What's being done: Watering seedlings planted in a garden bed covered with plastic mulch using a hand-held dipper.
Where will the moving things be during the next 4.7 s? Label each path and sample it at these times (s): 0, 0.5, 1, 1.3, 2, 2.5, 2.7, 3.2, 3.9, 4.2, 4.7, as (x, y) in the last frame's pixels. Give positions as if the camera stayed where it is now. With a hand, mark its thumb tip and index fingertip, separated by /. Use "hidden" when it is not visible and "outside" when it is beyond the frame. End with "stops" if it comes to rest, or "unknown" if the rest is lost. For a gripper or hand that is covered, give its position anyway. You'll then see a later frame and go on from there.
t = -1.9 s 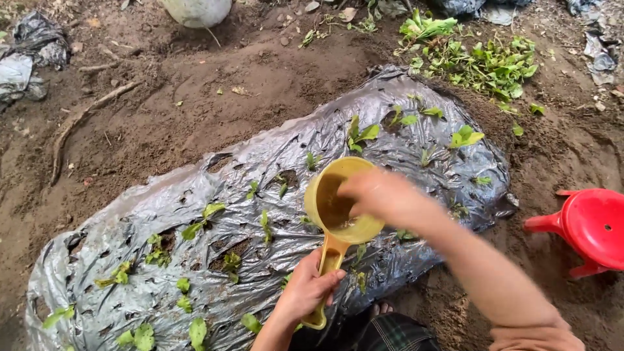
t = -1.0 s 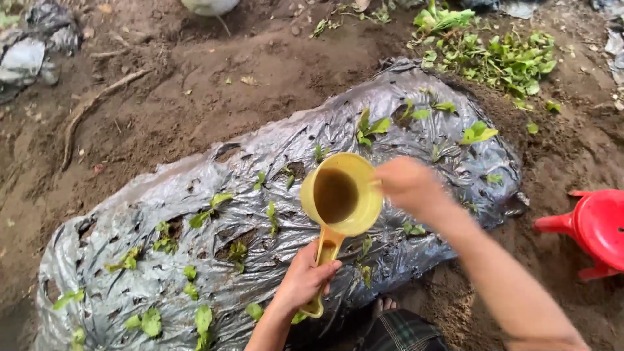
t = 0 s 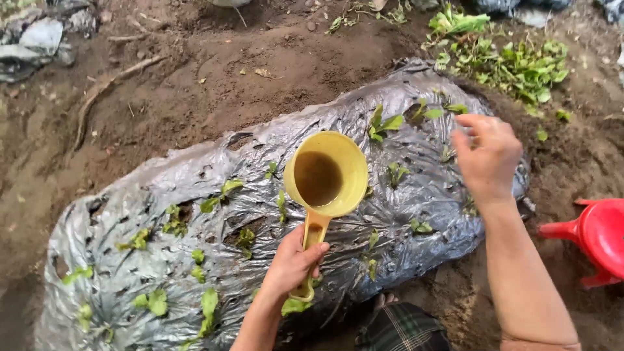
yellow plastic water dipper: (324, 187) (334, 192) (283, 181) (281, 187) (260, 185) (257, 187) (275, 189) (278, 195) (270, 198) (296, 203) (300, 210)
left hand: (327, 245)/(321, 239) (334, 252)/(328, 244) (295, 242)/(290, 237) (295, 247)/(291, 242) (278, 248)/(276, 238) (276, 249)/(273, 241) (291, 251)/(288, 243) (293, 259)/(290, 249) (286, 258)/(279, 253) (304, 264)/(295, 260) (307, 269)/(300, 265)
right hand: (438, 139)/(436, 120) (330, 198)/(330, 201) (352, 104)/(349, 103) (364, 152)/(359, 136) (258, 179)/(257, 174) (315, 156)/(308, 144) (286, 192)/(281, 184) (295, 200)/(279, 183) (386, 231)/(381, 218) (292, 191)/(293, 188) (294, 200)/(293, 204)

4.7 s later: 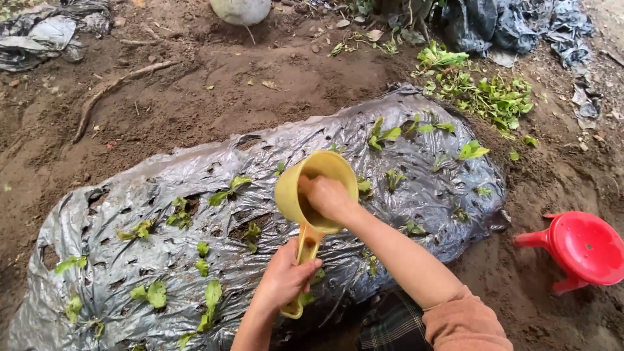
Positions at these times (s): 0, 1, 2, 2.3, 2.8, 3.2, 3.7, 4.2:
yellow plastic water dipper: (315, 204) (311, 204) (310, 203) (304, 193) (290, 183) (301, 221) (346, 350) hidden
left hand: (321, 260)/(313, 256) (315, 259)/(310, 251) (315, 259)/(310, 252) (313, 246)/(310, 242) (315, 236)/(305, 240) (294, 221)/(297, 212) (360, 300)/(340, 291) outside
right hand: (307, 196)/(305, 201) (297, 180)/(301, 186) (461, 155)/(470, 143) (333, 200)/(337, 213) (289, 223)/(282, 217) (325, 266)/(337, 270) outside unknown

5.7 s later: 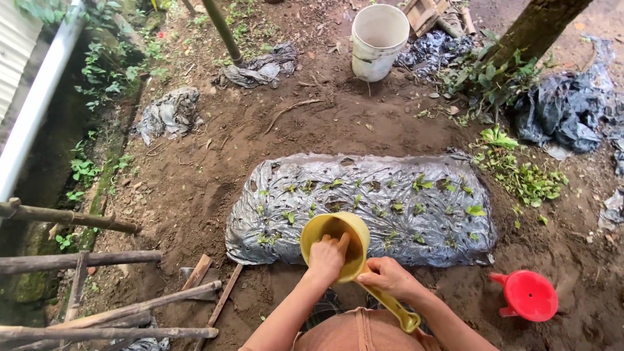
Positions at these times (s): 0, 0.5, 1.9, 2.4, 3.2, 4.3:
yellow plastic water dipper: (340, 253) (348, 250) (349, 226) (317, 224) (270, 247) (233, 261)
left hand: (340, 252)/(344, 239) (352, 241)/(366, 219) (359, 253)/(363, 251) (330, 252)/(334, 245) (283, 274)/(280, 274) (249, 288)/(245, 289)
right hand: (358, 277)/(371, 282) (363, 274)/(371, 281) (356, 261)/(352, 258) (327, 267)/(339, 269) (274, 254)/(271, 245) (230, 241)/(230, 244)

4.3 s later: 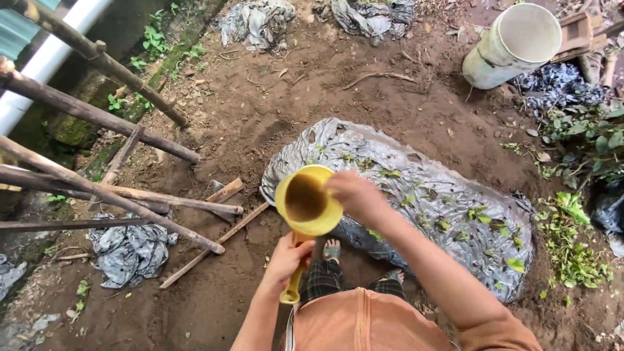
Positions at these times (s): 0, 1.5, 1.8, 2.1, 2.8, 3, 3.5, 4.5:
yellow plastic water dipper: (308, 211) (280, 233) (319, 227) (329, 226) (309, 225) (326, 224) (349, 227) (375, 235)
left hand: (314, 243)/(310, 243) (292, 265)/(289, 265) (323, 262)/(319, 257) (331, 259)/(327, 255) (313, 259)/(308, 258) (326, 260)/(321, 258) (345, 263)/(341, 259) (369, 269)/(364, 266)
right hand: (327, 194)/(324, 196) (351, 197)/(348, 194) (323, 220)/(322, 222) (336, 224)/(328, 217) (407, 192)/(397, 180) (339, 218)/(332, 209) (359, 230)/(337, 220) (363, 238)/(360, 235)

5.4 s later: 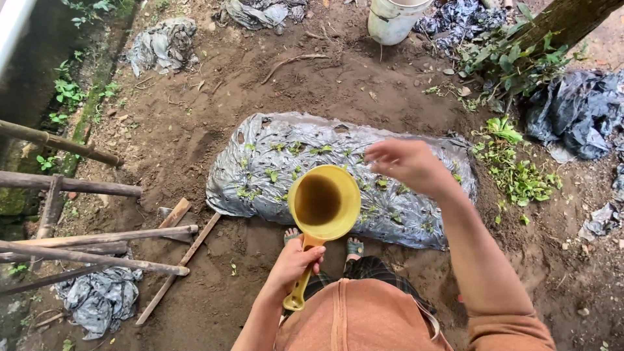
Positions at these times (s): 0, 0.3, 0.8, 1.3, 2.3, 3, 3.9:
yellow plastic water dipper: (322, 213) (329, 215) (359, 209) (340, 209) (296, 224) (202, 235) (193, 229)
left hand: (325, 248)/(320, 246) (333, 247)/(327, 248) (355, 244)/(348, 243) (339, 246)/(336, 245) (307, 254)/(306, 253) (219, 260)/(217, 262) (213, 255)/(211, 255)
right hand: (381, 172)/(379, 170) (348, 190)/(341, 190) (352, 210)/(341, 199) (438, 194)/(433, 193) (274, 207)/(264, 203) (208, 196)/(203, 193) (196, 198)/(192, 197)

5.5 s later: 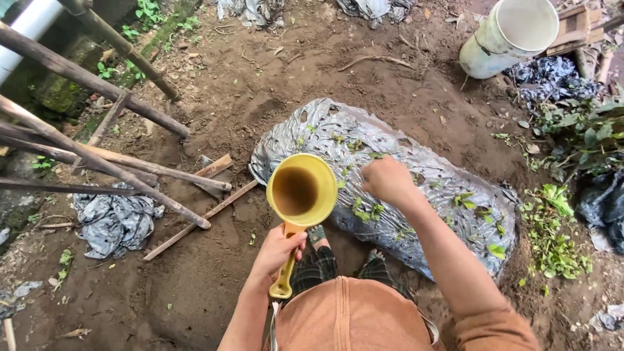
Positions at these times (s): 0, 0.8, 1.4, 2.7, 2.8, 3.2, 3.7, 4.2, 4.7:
yellow plastic water dipper: (300, 201) (343, 199) (354, 222) (397, 230) (400, 230) (427, 238) (434, 237) (445, 243) (443, 254)
left hand: (307, 233)/(304, 231) (346, 237)/(342, 233) (359, 258)/(355, 256) (399, 267)/(393, 263) (400, 268)/(396, 263) (423, 275)/(418, 273) (430, 273)/(426, 270) (443, 278)/(440, 277) (446, 291)/(441, 288)
right hand: (366, 192)/(365, 176) (357, 200)/(351, 187) (415, 203)/(408, 193) (535, 244)/(533, 239) (491, 230)/(486, 221) (412, 233)/(407, 235) (583, 270)/(581, 270) (479, 252)/(473, 243) (431, 250)/(416, 243)

